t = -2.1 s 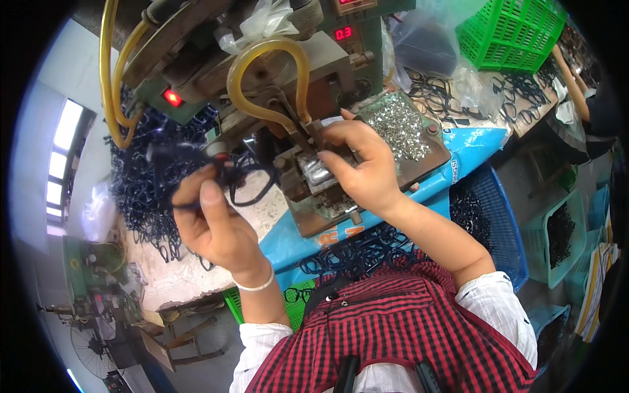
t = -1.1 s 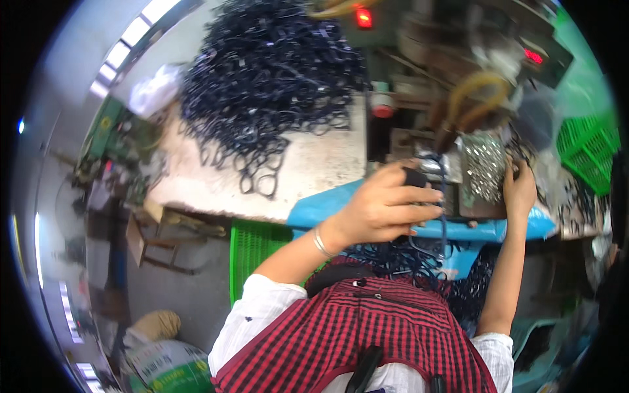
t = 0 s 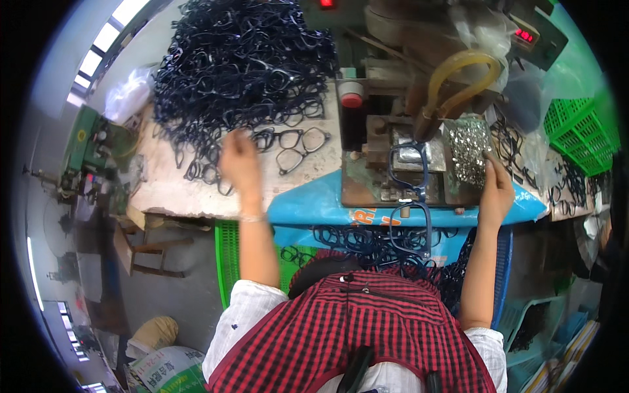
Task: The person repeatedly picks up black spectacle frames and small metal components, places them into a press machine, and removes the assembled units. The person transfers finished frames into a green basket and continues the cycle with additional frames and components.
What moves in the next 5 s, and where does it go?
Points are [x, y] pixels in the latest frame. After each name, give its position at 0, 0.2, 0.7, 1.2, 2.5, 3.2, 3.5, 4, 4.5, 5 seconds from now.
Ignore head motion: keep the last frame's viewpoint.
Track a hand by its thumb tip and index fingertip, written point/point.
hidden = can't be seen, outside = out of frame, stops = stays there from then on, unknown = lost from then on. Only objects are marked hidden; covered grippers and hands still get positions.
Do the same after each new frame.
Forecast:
dark spectacle frame: [228, 169] [214, 175] [313, 136] [416, 201] [413, 199] [413, 199] hidden hidden hidden hidden
dark spectacle frame: hidden hidden hidden hidden [250, 151] [312, 117] [371, 158] [416, 200] [414, 195] [414, 195]
left hand: [246, 133]/[244, 130] [207, 173]/[206, 179] [313, 121]/[322, 101] [401, 203]/[414, 191] [253, 139]/[248, 143] [312, 133]/[314, 102] [378, 168]/[383, 152] [393, 207]/[419, 198] outside/[443, 391] [242, 156]/[237, 150]
right hand: [488, 164]/[487, 156] [485, 152]/[487, 147] [425, 139]/[447, 110] [463, 159]/[469, 140] [495, 188]/[497, 182] [427, 140]/[448, 106] [436, 161]/[445, 124] [447, 129]/[450, 122] [471, 134]/[473, 130] [482, 182]/[485, 176]

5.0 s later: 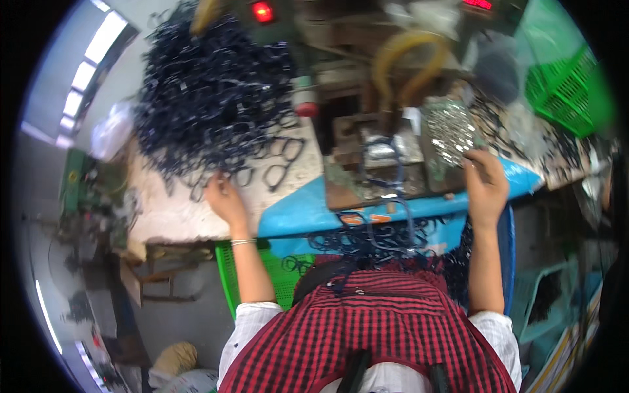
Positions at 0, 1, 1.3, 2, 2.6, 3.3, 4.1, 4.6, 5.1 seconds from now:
dark spectacle frame: [224, 179] [361, 189] [273, 131] [401, 196] [388, 209] [388, 209] [388, 209] hidden hidden
dark spectacle frame: hidden hidden hidden hidden hidden [230, 200] [249, 101] [345, 205] [261, 152]
left hand: [226, 178]/[221, 173] [347, 180]/[348, 173] [264, 144]/[261, 117] [376, 209]/[398, 195] [191, 191]/[181, 182] [229, 193]/[231, 198] [242, 78]/[260, 73] [343, 185]/[356, 194] [263, 129]/[275, 124]
right hand: [467, 164]/[469, 157] [397, 153]/[411, 103] [388, 138]/[403, 103] [452, 145]/[454, 134] [482, 140]/[479, 131] [482, 179]/[482, 173] [392, 129]/[414, 91] [407, 138]/[410, 104] [458, 136]/[460, 133]

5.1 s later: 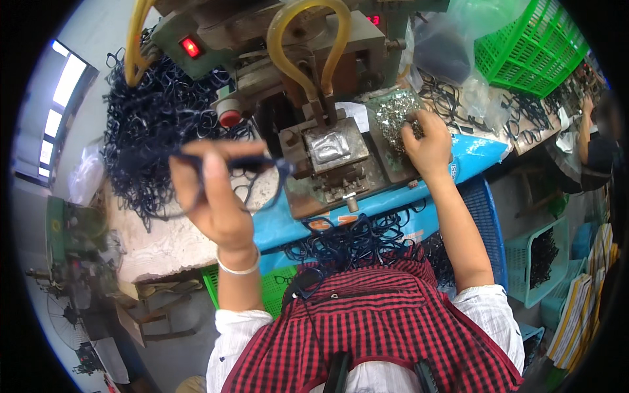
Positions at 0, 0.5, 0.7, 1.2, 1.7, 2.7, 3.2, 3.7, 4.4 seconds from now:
dark spectacle frame: [206, 177] [200, 152] [202, 146] [284, 218] [340, 194] [338, 198] [338, 198] [338, 198] hidden
dark spectacle frame: hidden hidden hidden hidden hidden [210, 203] [224, 168] [198, 131] [342, 195]
left hand: [207, 156]/[219, 149] [189, 129]/[198, 127] [194, 120]/[205, 117] [278, 197]/[289, 205] [345, 174]/[355, 188] [206, 193]/[204, 190] [218, 154]/[222, 155] [191, 144]/[189, 127] [331, 209]/[342, 197]
right hand: [409, 123]/[411, 120] [339, 132]/[340, 122] [332, 138]/[338, 119] [320, 128]/[319, 110] [432, 118]/[430, 117] [414, 134]/[414, 125] [345, 130]/[351, 99] [331, 133]/[344, 94] [384, 128]/[383, 123]

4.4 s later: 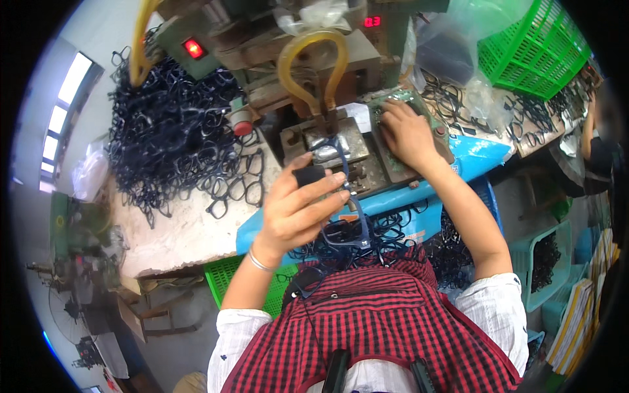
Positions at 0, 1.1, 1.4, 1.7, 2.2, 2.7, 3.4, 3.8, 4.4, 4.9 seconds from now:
dark spectacle frame: hidden hidden [247, 185] [201, 122] [342, 193] [340, 193] [340, 193] [340, 193] hidden hidden
dark spectacle frame: hidden hidden hidden hidden hidden hidden [210, 197] [250, 176] [319, 201] [339, 194]
left hand: [332, 208]/[342, 196] [229, 157]/[228, 152] [246, 174]/[250, 172] [209, 131]/[211, 123] [335, 208]/[345, 195] [209, 212]/[196, 197] [196, 183]/[197, 183] [237, 168]/[243, 167] [319, 202]/[318, 190] [340, 213]/[344, 194]
right hand: [387, 129]/[386, 123] [380, 132]/[377, 122] [344, 131]/[351, 103] [333, 133]/[344, 96] [404, 135]/[406, 127] [437, 126]/[432, 119] [434, 155]/[435, 147] [342, 132]/[354, 99] [369, 140]/[364, 116] [390, 132]/[387, 122]

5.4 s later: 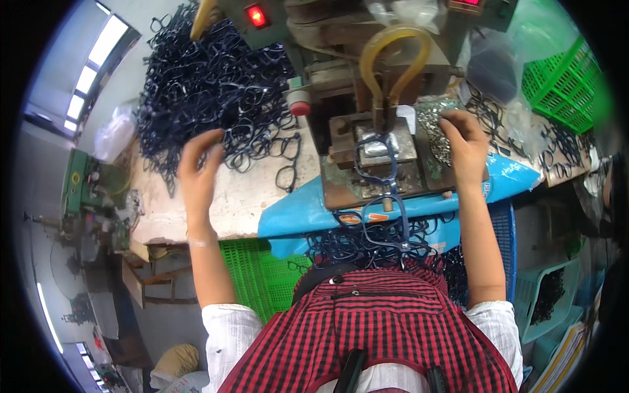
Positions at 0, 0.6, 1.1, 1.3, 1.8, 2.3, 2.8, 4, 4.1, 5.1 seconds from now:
dark spectacle frame: hidden [245, 124] [239, 156] [234, 150] [379, 187] [383, 195] [383, 195] hidden hidden hidden
dark spectacle frame: hidden hidden hidden hidden hidden hidden [254, 154] [348, 187] [369, 194] [390, 190]
left hand: [215, 147]/[215, 139] [255, 127]/[252, 123] [240, 131]/[264, 119] [239, 119]/[258, 112] [390, 168]/[399, 186] [306, 201]/[300, 191] [259, 166]/[257, 153] [344, 179]/[344, 163] [361, 193]/[366, 180] [286, 171]/[276, 168]
right hand: [444, 121]/[444, 115] [449, 144]/[451, 129] [393, 131]/[409, 96] [390, 144]/[408, 98] [450, 139]/[453, 133] [460, 148]/[462, 143] [466, 162]/[467, 156] [410, 148]/[416, 108] [420, 144]/[423, 115] [435, 117]/[434, 112]

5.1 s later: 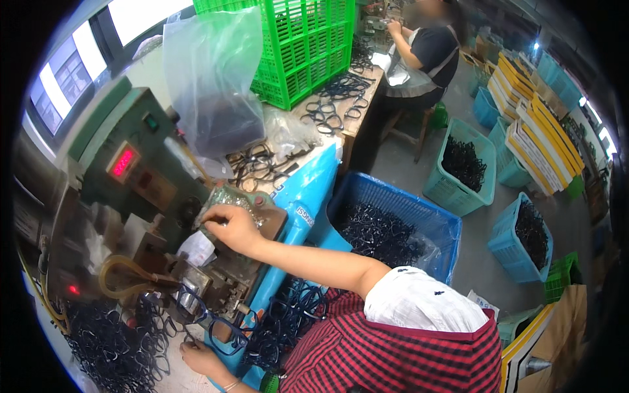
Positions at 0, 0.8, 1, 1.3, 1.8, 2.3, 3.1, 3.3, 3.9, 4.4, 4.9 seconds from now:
dark spectacle frame: [183, 332] [153, 328] [161, 347] [133, 329] [225, 316] [208, 318] [208, 318] [208, 318] hidden hidden hidden
dark spectacle frame: hidden hidden hidden hidden hidden hidden hidden hidden hidden [132, 364] [172, 359]
left hand: [195, 341]/[189, 345] [152, 349]/[148, 345] [138, 355]/[146, 350] [114, 322]/[125, 330] [253, 319]/[237, 335] [221, 351]/[198, 343] [171, 345]/[163, 341] [151, 342]/[142, 338] [152, 349]/[143, 343] [121, 347]/[127, 335] [161, 350]/[174, 346]
right hand: [213, 224]/[210, 220] [195, 265]/[188, 247] [189, 274]/[178, 239] [184, 283]/[172, 246] [239, 223]/[237, 216] [223, 202]/[218, 208] [245, 229]/[241, 225] [253, 223]/[249, 217] [229, 256]/[225, 249] [187, 280]/[176, 248] [217, 277]/[198, 253]

